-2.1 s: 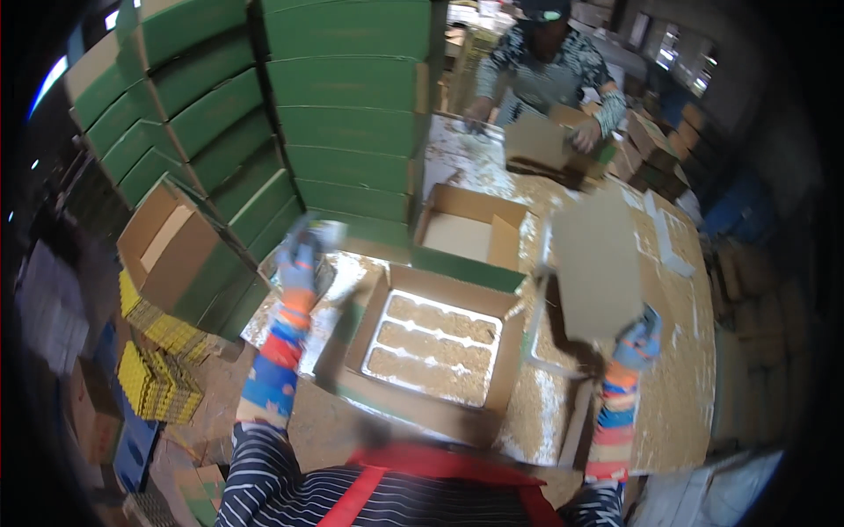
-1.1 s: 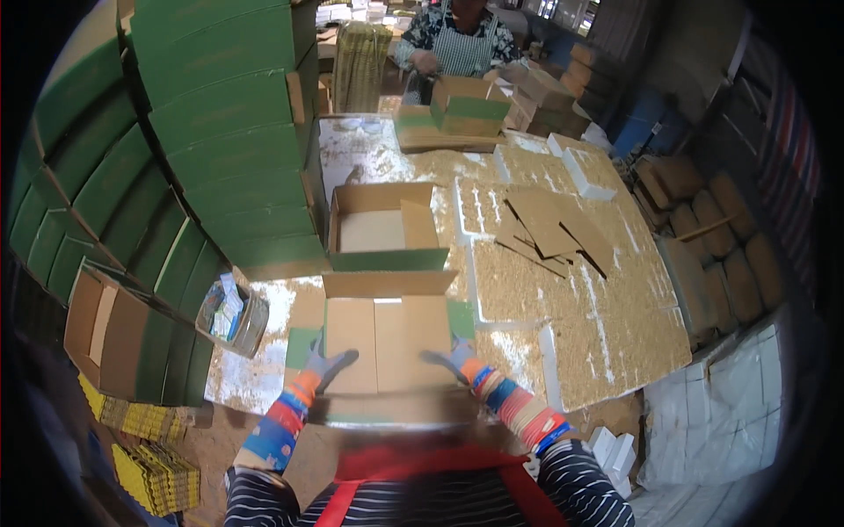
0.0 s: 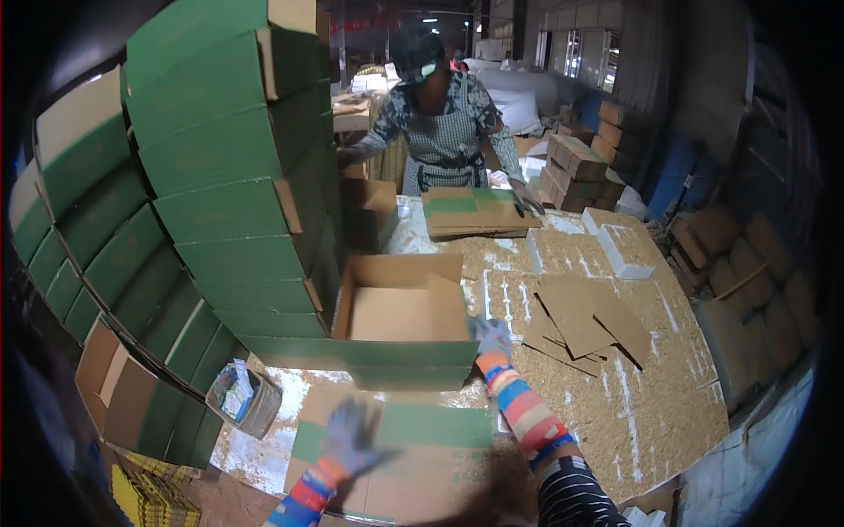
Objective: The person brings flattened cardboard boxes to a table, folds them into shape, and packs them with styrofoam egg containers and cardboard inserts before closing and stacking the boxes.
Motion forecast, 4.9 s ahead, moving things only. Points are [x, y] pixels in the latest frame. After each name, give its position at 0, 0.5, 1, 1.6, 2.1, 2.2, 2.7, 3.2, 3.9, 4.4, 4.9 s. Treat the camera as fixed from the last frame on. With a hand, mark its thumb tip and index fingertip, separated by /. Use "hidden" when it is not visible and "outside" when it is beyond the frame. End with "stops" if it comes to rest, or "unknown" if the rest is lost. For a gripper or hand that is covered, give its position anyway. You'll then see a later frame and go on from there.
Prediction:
green cardboard box: [396, 455] [370, 453] [365, 493] [382, 476] [348, 486] [362, 475] [359, 479] [375, 457] [388, 459] [419, 506] [375, 464]
styrofoam egg container: [557, 375] [557, 375] [557, 375] [557, 375] [557, 375] [557, 375] [557, 375] [557, 375] [532, 389] [447, 419] [452, 470]
left hand: [383, 450]/[362, 409] [340, 488]/[354, 467] [290, 447]/[316, 441] [306, 457]/[306, 415] [313, 451]/[333, 438] [296, 430]/[316, 407] [303, 430]/[306, 418] [283, 417]/[280, 391] [313, 427]/[309, 382] [393, 410]/[390, 386] [377, 400]/[367, 381]
right hand: [475, 321]/[477, 314] [393, 499]/[386, 477] [389, 459]/[390, 438] outside/[373, 496] [400, 484]/[396, 449] [414, 469]/[413, 445] [416, 455]/[450, 417] [444, 487]/[457, 448] [551, 412]/[561, 412] [534, 460]/[530, 435] [533, 473]/[528, 451]

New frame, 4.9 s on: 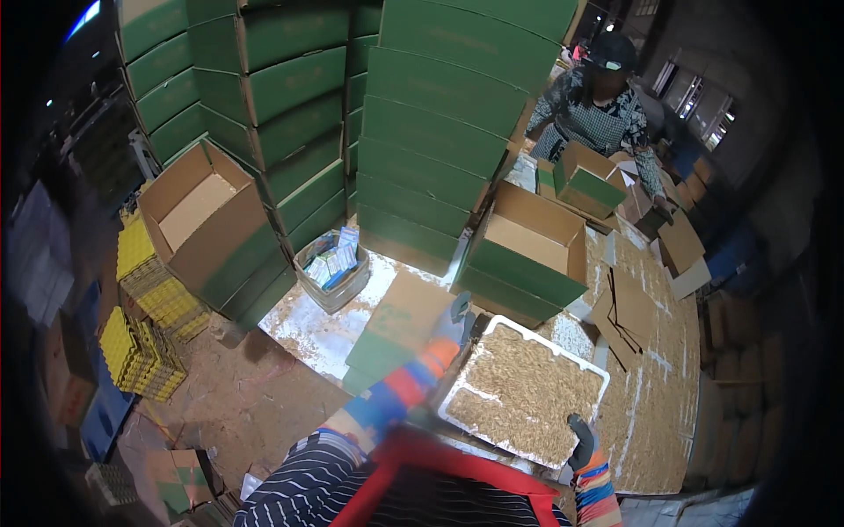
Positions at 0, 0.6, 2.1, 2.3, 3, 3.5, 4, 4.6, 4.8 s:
open green cardboard box: [527, 250] [527, 250] [527, 250] [527, 250] [631, 248] [548, 217] stops
green cardboard box: [455, 369] [497, 376] [517, 390] [503, 384] [540, 254] [560, 285] stops
green cardboard box: [396, 336] [396, 336] [396, 336] [396, 336] [396, 336] [437, 361] [475, 382] [471, 350] [461, 370]
styrofoam egg container: [525, 393] [506, 379] hidden hidden hidden hidden hidden hidden hidden
left hand: [476, 311]/[467, 292] [342, 243]/[336, 247] [442, 364]/[448, 347] [461, 383]/[442, 342] [469, 240]/[472, 227] [398, 431]/[420, 389] [454, 420]/[490, 401] [443, 331]/[442, 283] [467, 410]/[473, 383]
right hand: [576, 419]/[573, 401] [493, 396]/[508, 373] [582, 410]/[571, 393] [524, 405]/[529, 392] [645, 298]/[635, 285] [499, 372]/[506, 350] [504, 419]/[509, 400] [555, 438]/[560, 407] [489, 440]/[482, 397]

